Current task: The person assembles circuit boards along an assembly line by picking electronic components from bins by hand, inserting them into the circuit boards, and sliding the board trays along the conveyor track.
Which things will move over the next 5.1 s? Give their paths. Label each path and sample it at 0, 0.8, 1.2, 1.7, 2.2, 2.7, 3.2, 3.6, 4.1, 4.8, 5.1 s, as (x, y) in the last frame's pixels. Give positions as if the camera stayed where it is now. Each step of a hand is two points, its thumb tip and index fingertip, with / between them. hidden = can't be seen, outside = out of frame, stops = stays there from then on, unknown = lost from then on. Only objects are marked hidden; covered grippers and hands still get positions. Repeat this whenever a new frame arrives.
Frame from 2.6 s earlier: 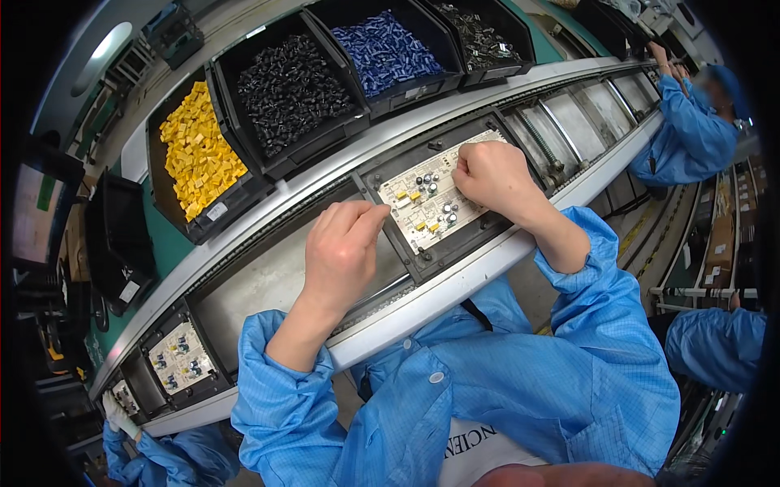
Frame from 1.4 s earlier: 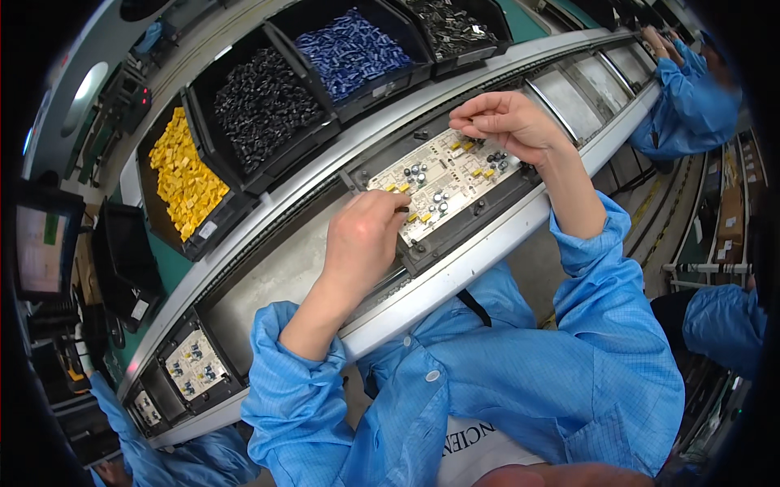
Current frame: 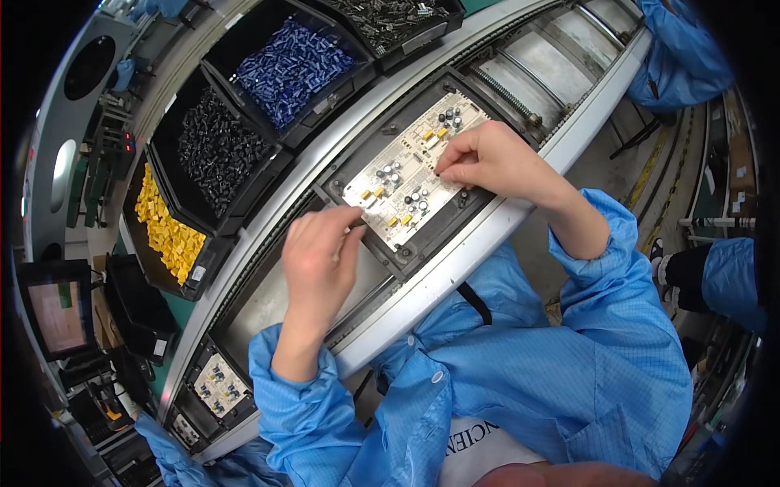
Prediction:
black tray with circuit board: (417, 168) (440, 161) (509, 74) stops
black tray with circuit board: (221, 385) (221, 385) (221, 385) (218, 382) (240, 349) (272, 303) stops
yellow box capacitor: hidden hidden hidden hidden hidden hidden hidden (144, 208) (203, 280) (245, 270) (264, 265)
left hand: (356, 231)/(356, 214) (310, 283)/(308, 277) (298, 283)/(295, 279) (201, 353)/(190, 356) (213, 375)/(223, 389) (194, 269)/(178, 258) (177, 224)/(168, 214) (147, 220)/(151, 206) (192, 268)/(205, 257) (271, 256)/(267, 239) (279, 261)/(276, 247)
right hand: (446, 173)/(439, 169) (467, 168)/(476, 166) (406, 182)/(431, 188) (390, 245)/(390, 225) (403, 184)/(405, 161) (343, 200)/(347, 197) (336, 212)/(345, 206) (336, 211)/(345, 203) (331, 199)/(338, 191) (318, 121)/(312, 115) (294, 65)/(287, 51)

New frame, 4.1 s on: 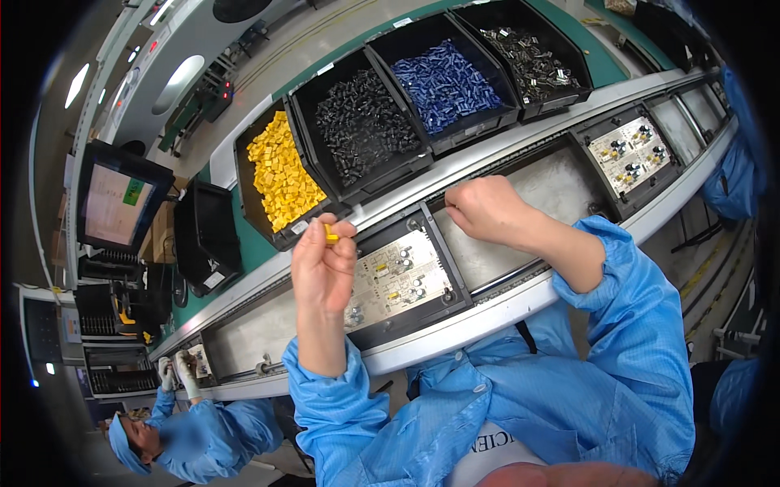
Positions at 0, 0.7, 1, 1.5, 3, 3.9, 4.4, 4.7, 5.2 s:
yellow box capacitor: (330, 234) (372, 241) (389, 243) hidden (436, 231) stops
yellow box capacitor: hidden hidden hidden hidden hidden (367, 244) (371, 245) (407, 258) (421, 259)
small blue capacitor: hidden hidden hidden hidden (424, 223) (429, 232) (428, 236) (452, 224) (452, 224)
left hand: (308, 221)/(327, 217) (387, 242)/(389, 225) (389, 249)/(390, 236) (403, 260)/(400, 254) (392, 250)/(395, 236) (381, 247)/(395, 231) (386, 251)/(395, 237) (413, 268)/(418, 254) (439, 279)/(439, 272)
right hand: (454, 212)/(461, 208) (471, 142)/(467, 135) (455, 85)/(450, 70) (439, 81)/(445, 78) (445, 218)/(440, 219) (450, 230)/(458, 226) (451, 233)/(459, 227) (456, 218)/(459, 216) (463, 206)/(453, 208)

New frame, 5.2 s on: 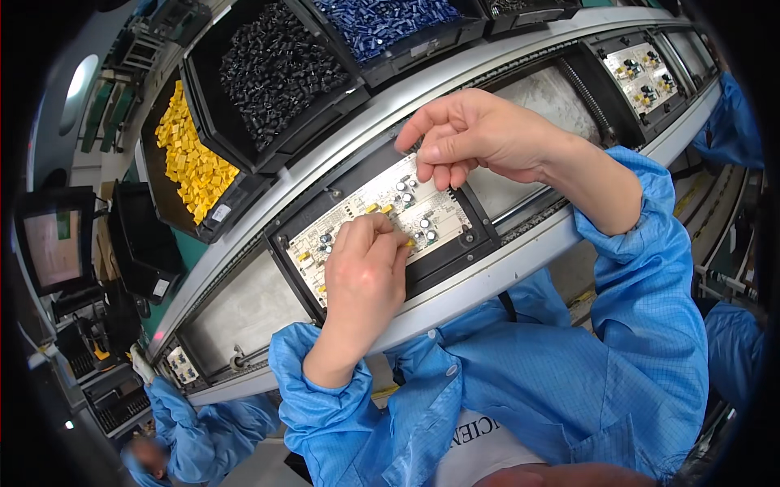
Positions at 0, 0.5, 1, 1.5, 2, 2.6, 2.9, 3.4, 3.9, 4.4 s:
yellow box capacitor: (393, 231) (425, 221) stops
yellow box capacitor: hidden hidden hidden (212, 202) (251, 223) (282, 225) (306, 224) (339, 234) (333, 234) (326, 234)
small blue capacitor: hidden (417, 173) (415, 179) (435, 196) (453, 207) (459, 205) (464, 198) stops
left hand: (402, 250)/(401, 243) (361, 237)/(363, 216) (217, 178)/(215, 173) (203, 202)/(208, 196) (258, 221)/(252, 202) (288, 227)/(291, 207) (309, 226)/(312, 206) (336, 240)/(335, 232) (341, 240)/(337, 233) (319, 230)/(315, 217)
right hand: (422, 154)/(409, 157) (425, 168)/(413, 171) (427, 173)/(413, 173) (445, 190)/(440, 188) (469, 205)/(467, 195) (469, 201)/(469, 188) (419, 177)/(428, 171) (427, 174)/(432, 175) (429, 179)/(418, 175) (424, 163)/(408, 168)

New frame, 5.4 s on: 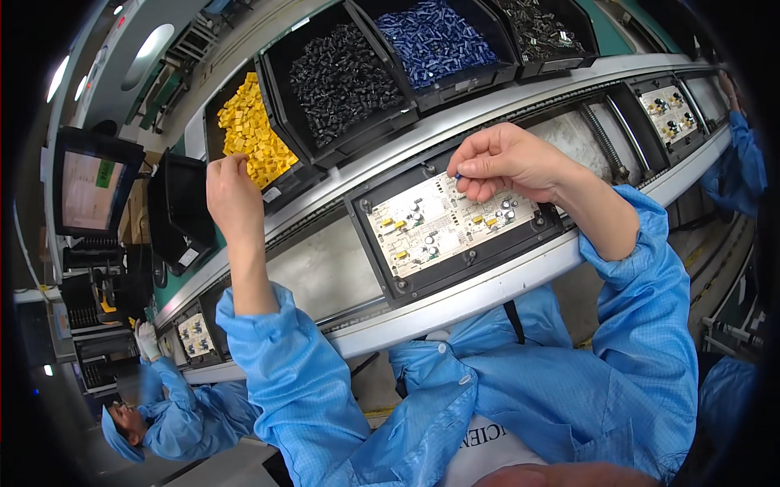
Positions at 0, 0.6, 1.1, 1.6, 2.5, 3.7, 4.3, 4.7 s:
yellow box capacitor: hidden hidden hidden (267, 193) (345, 226) hidden hidden hidden
small blue capacitor: (458, 177) (391, 195) (402, 186) (405, 201) (409, 206) hidden hidden hidden
left hand: (243, 164)/(243, 159) (254, 184)/(253, 172) (255, 167)/(253, 158) (267, 192)/(266, 183) (342, 230)/(340, 217) (410, 255)/(413, 246) (399, 250)/(403, 243) (405, 253)/(410, 243)
right hand: (460, 164)/(453, 171) (417, 189)/(418, 188) (424, 183)/(432, 182) (435, 197)/(438, 190) (437, 134)/(442, 131) (432, 146)/(439, 149) (439, 186)/(441, 198) (447, 198)/(442, 203)

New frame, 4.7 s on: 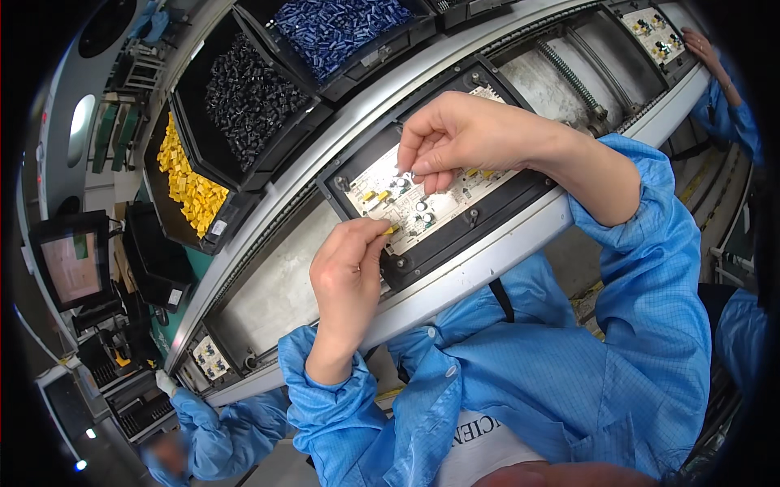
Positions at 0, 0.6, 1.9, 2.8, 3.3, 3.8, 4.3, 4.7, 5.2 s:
black tray with circuit board: (435, 174) (435, 174) (435, 174) (435, 174) (467, 157) (435, 180) (355, 238) (371, 223) (371, 223)
yellow box capacitor: hidden hidden hidden (419, 212) (331, 280) stops
small blue capacitor: (412, 175) (420, 178) (418, 166) (462, 185) (463, 182) (428, 213) hidden hidden hidden
left hand: (380, 238)/(382, 226) (394, 237)/(392, 224) (406, 224)/(408, 215) (410, 224)/(407, 203) (409, 256)/(416, 228) (371, 278)/(381, 252) (297, 308)/(304, 297) (257, 151)/(260, 136) (249, 98)/(239, 95)
right hand: (411, 168)/(407, 174) (425, 172)/(418, 175) (432, 158)/(415, 155) (472, 181)/(468, 172) (478, 178)/(475, 169) (489, 68)/(480, 57) outside outside outside

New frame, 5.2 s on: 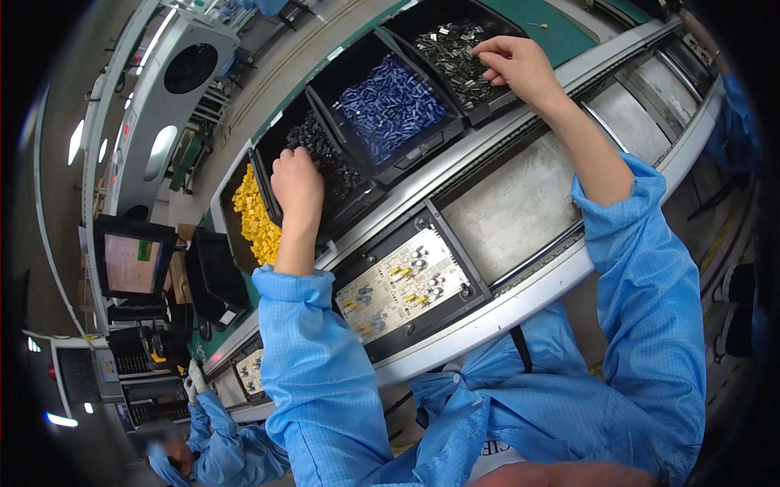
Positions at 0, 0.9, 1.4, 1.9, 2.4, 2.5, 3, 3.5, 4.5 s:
small dark green capacitor: (477, 55) (418, 225) (420, 225) (420, 224) (420, 223) (420, 223) (425, 218) (441, 206) hidden
small black cylindrical component: hidden hidden (407, 253) (415, 246) (419, 244) stops
left hand: (312, 165)/(304, 161) (338, 210)/(337, 202) (402, 259)/(407, 250) (411, 251)/(415, 244) (416, 250)/(419, 244) (417, 250)/(421, 244) (373, 213)/(372, 205) (343, 182)/(340, 175) (352, 246)/(351, 238)
right hand: (479, 54)/(473, 53) (422, 219)/(416, 219) (424, 227)/(418, 227) (424, 227)/(418, 226) (423, 226)/(417, 224) (423, 226)/(416, 224) (430, 219)/(431, 215) (447, 207)/(456, 202) (486, 208)/(492, 208)

